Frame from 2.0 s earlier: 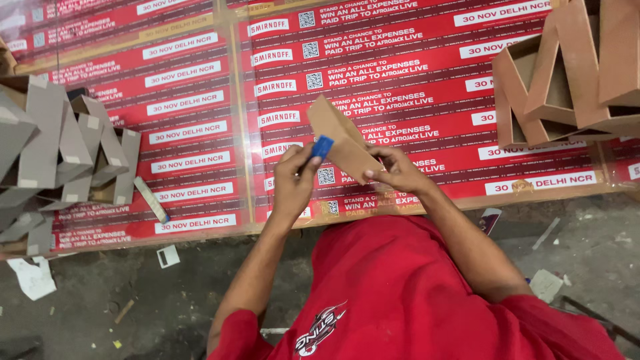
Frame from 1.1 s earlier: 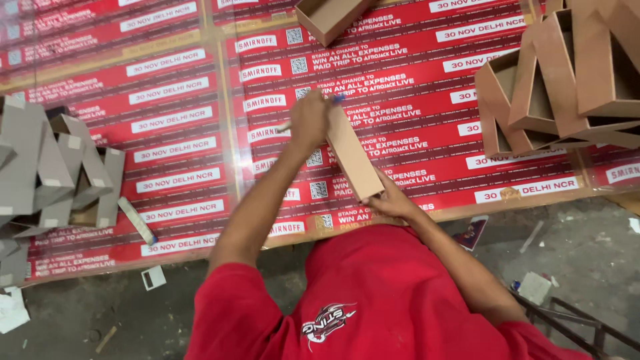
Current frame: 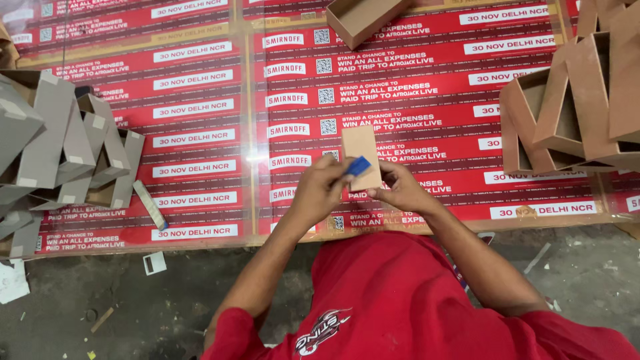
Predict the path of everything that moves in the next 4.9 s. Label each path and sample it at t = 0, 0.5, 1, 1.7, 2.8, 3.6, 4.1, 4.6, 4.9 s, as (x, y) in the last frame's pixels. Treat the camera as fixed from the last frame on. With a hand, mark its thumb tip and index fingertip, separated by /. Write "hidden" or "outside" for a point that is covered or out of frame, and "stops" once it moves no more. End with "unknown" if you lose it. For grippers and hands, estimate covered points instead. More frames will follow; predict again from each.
blue-tipped scraper tool: (350, 171) (324, 108) (381, 199) (365, 199) (326, 188) (270, 130) (347, 207) (272, 127) (335, 183)
brown open cardboard box: (361, 157) (355, 157) (417, 165) (442, 135) (425, 140) stops
brown open cardboard box: (364, 16) (364, 16) (364, 16) (364, 16) (304, 152) (305, 162) (308, 157) (318, 163) (327, 168)
left hand: (346, 175)/(349, 160) (333, 108)/(324, 115) (376, 204)/(390, 194) (368, 178)/(371, 183) (322, 196)/(325, 170) (268, 136)/(272, 126) (337, 217)/(346, 204) (272, 128)/(272, 117) (329, 185)/(335, 167)
right hand: (367, 196)/(361, 175) (361, 192)/(357, 173) (433, 183)/(425, 156) (437, 160)/(427, 138) (341, 194)/(334, 186) (343, 197)/(338, 180) (347, 196)/(340, 181) (345, 187)/(339, 173) (344, 189)/(338, 177)

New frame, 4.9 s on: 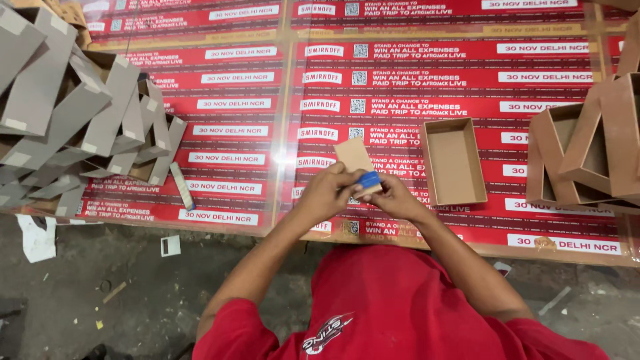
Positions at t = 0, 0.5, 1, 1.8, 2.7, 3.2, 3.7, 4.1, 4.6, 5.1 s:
blue-tipped scraper tool: (360, 184) (336, 145) (340, 178) (310, 118) (368, 216) (340, 170) (308, 127) (330, 176) (314, 182) (302, 159)
brown open cardboard box: (357, 165) (360, 169) (352, 167) (348, 170) (357, 162) (360, 167) (345, 167) (347, 160) (327, 156) (335, 183)
left hand: (354, 185)/(362, 169) (339, 145)/(343, 139) (341, 183)/(342, 171) (315, 118)/(318, 112) (364, 224)/(370, 214) (342, 173)/(344, 161) (318, 126)/(320, 121) (351, 186)/(358, 175) (320, 184)/(321, 171) (311, 148)/(310, 143)
right hand: (366, 195)/(362, 182) (360, 195)/(359, 185) (365, 191)/(357, 181) (363, 209)/(359, 201) (380, 199)/(368, 182) (367, 201)/(360, 180) (351, 196)/(349, 183) (355, 195)/(353, 182) (352, 197)/(346, 184) (351, 216)/(348, 210)

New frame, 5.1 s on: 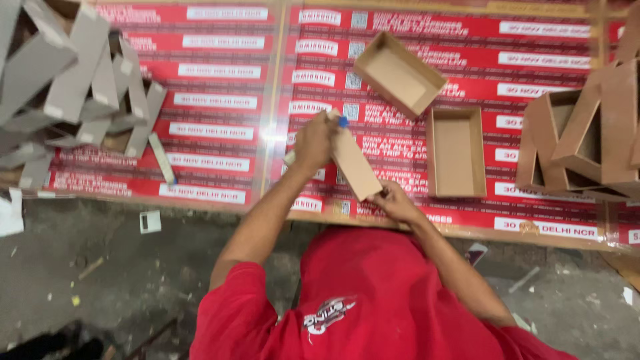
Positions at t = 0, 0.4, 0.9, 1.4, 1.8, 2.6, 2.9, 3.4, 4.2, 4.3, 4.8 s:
blue-tipped scraper tool: (325, 134) (327, 166) (313, 143) (325, 100) (391, 192) hidden hidden (320, 185) (361, 216) (357, 191) (331, 107)
brown open cardboard box: (457, 153) (457, 153) (457, 153) (457, 153) (457, 153) (521, 160) (509, 158) stops
brown open cardboard box: (354, 160) (352, 153) (344, 149) (356, 146) (410, 155) (476, 147) (482, 140) (458, 149) stops
brown open cardboard box: (400, 74) (400, 74) (400, 74) (400, 74) (400, 74) (400, 74) (400, 74) (372, 75) (352, 151) (345, 147) (339, 142)
left hand: (335, 122)/(334, 117) (362, 155)/(364, 151) (318, 142)/(317, 130) (341, 107)/(342, 104) (387, 196)/(396, 185) (481, 160)/(451, 153) (472, 166)/(448, 158) (321, 172)/(316, 158) (342, 220)/(363, 204) (343, 203)/(359, 183) (327, 115)/(332, 103)
right hand: (369, 194)/(364, 188) (373, 197)/(369, 187) (358, 170)/(351, 158) (366, 178)/(362, 170) (406, 198)/(397, 188) (492, 183)/(495, 158) (484, 163)/(488, 147) (394, 96)/(394, 87) (364, 196)/(362, 178) (363, 196)/(360, 178) (368, 190)/(363, 175)

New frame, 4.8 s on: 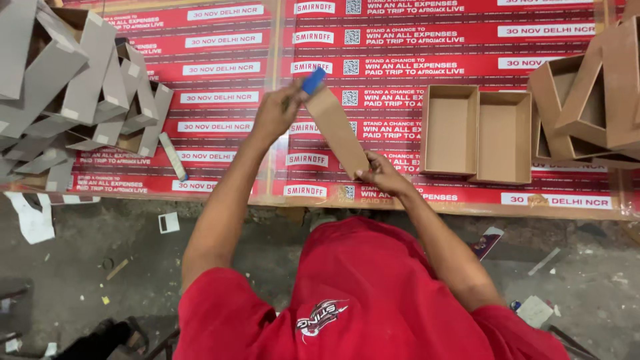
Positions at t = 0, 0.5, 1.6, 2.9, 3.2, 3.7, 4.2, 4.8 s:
blue-tipped scraper tool: (305, 89) (299, 100) (330, 170) (309, 130) (324, 137) (340, 147) (307, 82) (309, 122)
brown open cardboard box: (337, 130) (353, 139) (350, 139) (350, 122) (367, 117) (363, 124) (355, 128) (353, 128)
left hand: (302, 97)/(305, 84) (294, 112)/(308, 93) (310, 180)/(319, 171) (295, 138)/(305, 130) (313, 139)/(314, 139) (325, 147)/(327, 138) (299, 85)/(300, 79) (298, 138)/(302, 125)
right hand: (356, 174)/(352, 159) (343, 171)/(342, 161) (350, 187)/(350, 178) (340, 158)/(342, 147) (343, 148)/(347, 133) (348, 153)/(349, 137) (346, 143)/(349, 126) (341, 173)/(340, 164)

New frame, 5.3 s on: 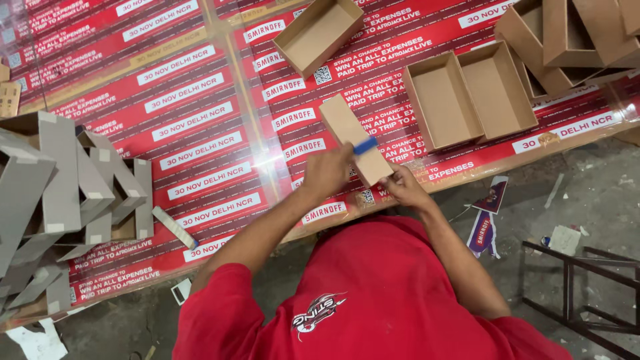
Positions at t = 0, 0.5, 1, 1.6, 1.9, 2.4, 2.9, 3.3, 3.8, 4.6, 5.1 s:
blue-tipped scraper tool: (356, 151) (339, 113) (336, 162) (362, 171) (366, 167) (342, 199) (308, 175) (357, 184) (301, 106) (298, 172) (326, 152)
brown open cardboard box: (355, 140) (360, 142) (351, 131) (491, 86) (492, 81) stops
brown open cardboard box: (318, 33) (318, 33) (318, 33) (318, 33) (318, 33) (345, 85) (350, 146) (340, 146) (336, 147) (334, 136) (343, 153)
left hand: (346, 160)/(347, 155) (341, 121)/(348, 107) (334, 170)/(335, 162) (362, 174)/(359, 168) (367, 170)/(364, 166) (339, 192)/(337, 185) (308, 179)/(303, 168) (348, 196)/(354, 175) (296, 117)/(300, 97) (301, 179)/(293, 159) (319, 165)/(327, 143)
right hand: (380, 179)/(374, 167) (383, 179)/(377, 162) (386, 169)/(379, 156) (522, 125)/(525, 102) (459, 80)/(465, 46) (341, 86)/(333, 79) (375, 182)/(368, 181) (365, 189)/(361, 186) (362, 185)/(353, 173) (349, 177)/(339, 159) (358, 176)/(347, 162)

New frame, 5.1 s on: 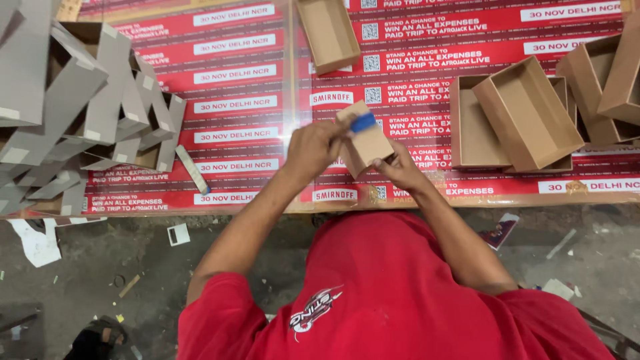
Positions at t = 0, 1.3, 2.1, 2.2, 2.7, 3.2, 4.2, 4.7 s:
blue-tipped scraper tool: (353, 128) (374, 172) (372, 203) (355, 191) (361, 160) (336, 108) (374, 166) (382, 153)
brown open cardboard box: (364, 140) (361, 143) (379, 139) (381, 143) (362, 132) (366, 142) (390, 123) (381, 138)
left hand: (343, 139)/(357, 119) (363, 187)/(374, 162) (360, 206)/(372, 192) (350, 193)/(359, 184) (353, 166)/(360, 149) (331, 115)/(340, 111) (367, 177)/(385, 161) (377, 155)/(389, 141)
right hand: (374, 163)/(367, 147) (378, 190)/(376, 178) (389, 195)/(383, 168) (389, 165)/(384, 144) (377, 165)/(370, 161) (376, 168)/(373, 161) (392, 171)/(387, 160) (389, 185)/(386, 175)

